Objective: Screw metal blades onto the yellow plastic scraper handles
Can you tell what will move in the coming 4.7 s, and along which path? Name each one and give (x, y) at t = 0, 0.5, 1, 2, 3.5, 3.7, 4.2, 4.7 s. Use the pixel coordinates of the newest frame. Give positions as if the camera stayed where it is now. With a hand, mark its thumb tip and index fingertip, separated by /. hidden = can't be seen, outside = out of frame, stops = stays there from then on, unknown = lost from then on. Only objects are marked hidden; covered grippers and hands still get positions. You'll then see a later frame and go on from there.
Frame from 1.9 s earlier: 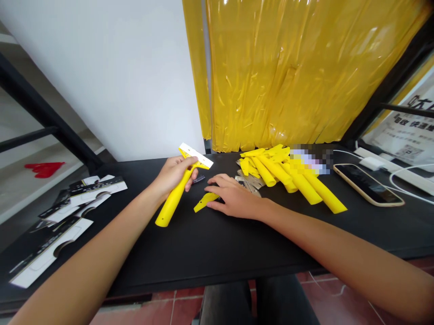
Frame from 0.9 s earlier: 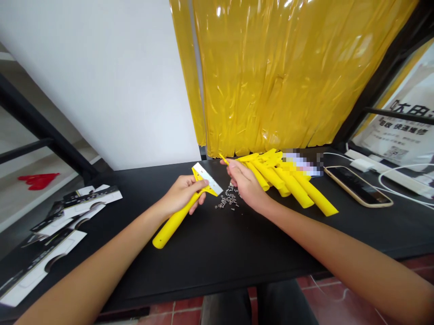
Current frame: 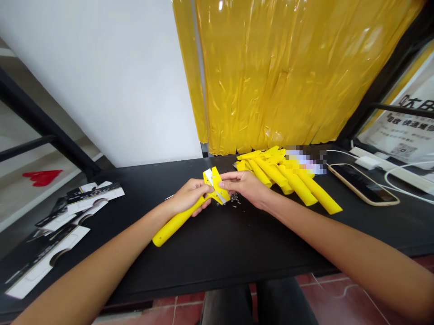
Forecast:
yellow scraper handle with metal blade: (187, 211) (187, 213) (184, 215) (184, 208) (188, 215) (188, 214) (186, 216) (218, 180)
yellow plastic cover plate: (220, 183) (215, 187) (215, 191) (209, 182) (211, 183) (211, 183) (216, 190) (225, 177)
left hand: (215, 187)/(213, 197) (212, 189)/(215, 199) (219, 198)/(214, 206) (215, 187)/(203, 199) (217, 190)/(209, 201) (217, 189)/(209, 200) (213, 192)/(215, 205) (214, 193)/(222, 175)
right hand: (218, 184)/(214, 180) (211, 192)/(218, 191) (212, 191)/(220, 194) (239, 196)/(234, 200) (217, 193)/(219, 189) (215, 193)/(220, 185) (214, 196)/(218, 195) (221, 180)/(228, 183)

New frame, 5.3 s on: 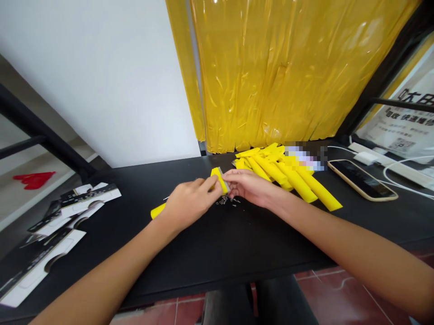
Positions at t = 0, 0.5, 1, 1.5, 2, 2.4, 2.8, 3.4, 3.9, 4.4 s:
yellow scraper handle with metal blade: (190, 197) (178, 188) (167, 180) (183, 192) (192, 200) (193, 199) (195, 203) (201, 213) stops
small screwdriver with dark red handle: (173, 197) (173, 197) (188, 187) (246, 159) (243, 183) (240, 183) (244, 175) (242, 170) stops
left hand: (211, 191)/(218, 190) (189, 162)/(183, 163) (171, 155)/(165, 156) (187, 166)/(184, 164) (201, 172)/(197, 172) (202, 173)/(199, 172) (207, 175)/(206, 176) (222, 189)/(225, 190) stops
right hand: (219, 177)/(225, 179) (228, 184)/(227, 188) (194, 185)/(193, 183) (244, 144)/(250, 149) (239, 168)/(240, 174) (238, 170)/(240, 176) (251, 154)/(250, 162) (253, 152)/(250, 158) (253, 155)/(248, 160) (254, 156)/(248, 161)

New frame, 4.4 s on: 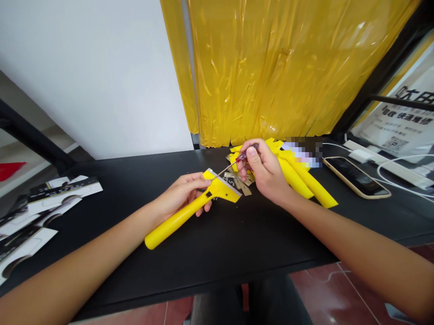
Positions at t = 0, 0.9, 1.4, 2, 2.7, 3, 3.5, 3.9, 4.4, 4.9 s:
yellow scraper handle with metal blade: (188, 210) (189, 213) (189, 213) (191, 215) (180, 200) (178, 197) (174, 205) stops
small screwdriver with dark red handle: (237, 160) (237, 164) (235, 169) (231, 169) (224, 162) (223, 171) (220, 174) (221, 178) (223, 176) (219, 176)
left hand: (213, 182)/(215, 186) (216, 185)/(216, 188) (216, 185)/(215, 190) (220, 189)/(220, 193) (201, 169)/(198, 170) (196, 167)/(194, 167) (200, 173)/(199, 174) (202, 176)/(201, 178) (199, 173)/(198, 176) (195, 171)/(195, 172)
right hand: (250, 148)/(243, 154) (247, 155)/(241, 159) (245, 165)/(239, 166) (218, 170)/(224, 173) (230, 162)/(236, 166) (220, 173)/(223, 172) (220, 176)/(222, 180) (216, 181)/(221, 183) (222, 182)/(218, 174) (217, 179)/(218, 176)

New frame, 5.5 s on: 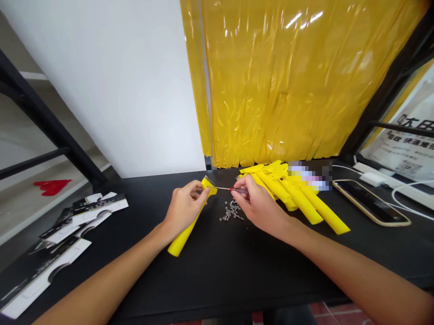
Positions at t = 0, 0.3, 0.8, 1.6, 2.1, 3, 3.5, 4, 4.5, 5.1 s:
yellow scraper handle with metal blade: (189, 221) (189, 221) (191, 220) (191, 222) (192, 221) (193, 218) (187, 210) (187, 207) (194, 203) (192, 209)
small screwdriver with dark red handle: (234, 190) (235, 191) (233, 190) (233, 190) (233, 191) (231, 193) (240, 175) (246, 207) (243, 207) (244, 198)
left hand: (210, 191)/(209, 193) (210, 191)/(209, 193) (210, 191)/(210, 190) (210, 192)/(211, 188) (210, 191)/(211, 187) (207, 190)/(209, 184) (203, 186)/(204, 187) (202, 198)/(200, 173) (205, 200)/(207, 176) (209, 200)/(209, 175)
right hand: (235, 193)/(235, 190) (233, 195)/(235, 193) (233, 192)/(236, 196) (234, 194)/(236, 193) (234, 195)/(234, 195) (231, 191)/(235, 206) (245, 180)/(241, 185) (248, 203)/(246, 209) (245, 206)/(240, 208) (238, 199)/(241, 202)

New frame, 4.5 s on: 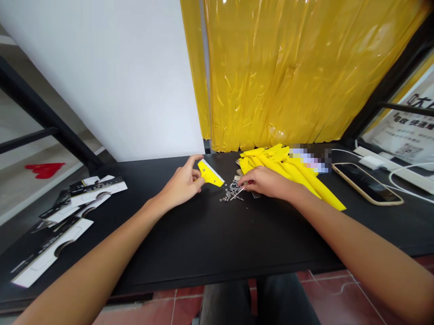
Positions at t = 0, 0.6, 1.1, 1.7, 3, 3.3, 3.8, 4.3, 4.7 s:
yellow scraper handle with metal blade: (193, 185) (191, 191) (191, 194) (214, 183) (194, 214) (195, 217) (194, 224) (194, 224) (197, 212)
yellow plastic cover plate: (210, 174) (213, 177) (216, 181) (223, 184) (223, 188) (224, 192) stops
small screwdriver with dark red handle: (242, 189) (243, 179) (242, 170) (239, 168) (242, 168) (230, 172) (222, 185) (234, 172) (235, 175)
left hand: (204, 182)/(206, 159) (208, 181)/(208, 157) (219, 185)/(214, 163) (221, 192)/(226, 180) (223, 187)/(223, 195) (225, 191)/(226, 196) (227, 192)/(227, 201) (228, 191)/(230, 196) (222, 203)/(227, 200)
right hand: (244, 188)/(238, 190) (237, 181)/(240, 183) (228, 177)/(231, 183) (225, 182)/(229, 187) (225, 182)/(225, 179) (225, 183)/(225, 180) (223, 188)/(220, 188) (222, 189)/(229, 183) (221, 190)/(232, 188)

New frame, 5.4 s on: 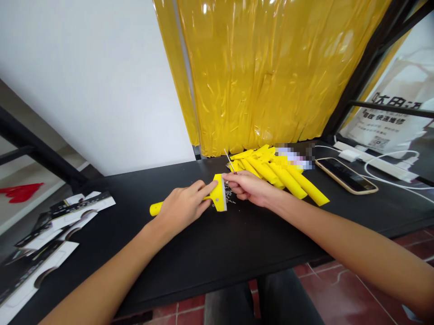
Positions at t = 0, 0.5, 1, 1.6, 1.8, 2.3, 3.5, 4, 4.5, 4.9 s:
yellow scraper handle with metal blade: (190, 202) (182, 197) (187, 185) (185, 213) (192, 218) (193, 221) (189, 222) stops
yellow plastic cover plate: (218, 193) (203, 187) (196, 178) (202, 180) (205, 184) stops
small screwdriver with dark red handle: (233, 167) (236, 180) (229, 188) (250, 154) (237, 165) (233, 169) (225, 175) (224, 178) (220, 182) (214, 182)
left hand: (206, 199)/(216, 182) (203, 193)/(206, 193) (203, 185)/(199, 189) (209, 189)/(208, 194) (214, 190)/(214, 192) (217, 192)/(216, 198) (216, 192)/(216, 199) (216, 192)/(216, 200) (218, 193)/(216, 201) (218, 190)/(214, 202)
right hand: (220, 175)/(230, 181) (236, 181)/(238, 188) (233, 187)/(232, 191) (229, 171)/(230, 171) (223, 182)/(224, 180) (220, 186)/(221, 182) (217, 188)/(218, 188) (218, 191)/(218, 191) (217, 190)/(219, 190) (218, 186)/(218, 185)

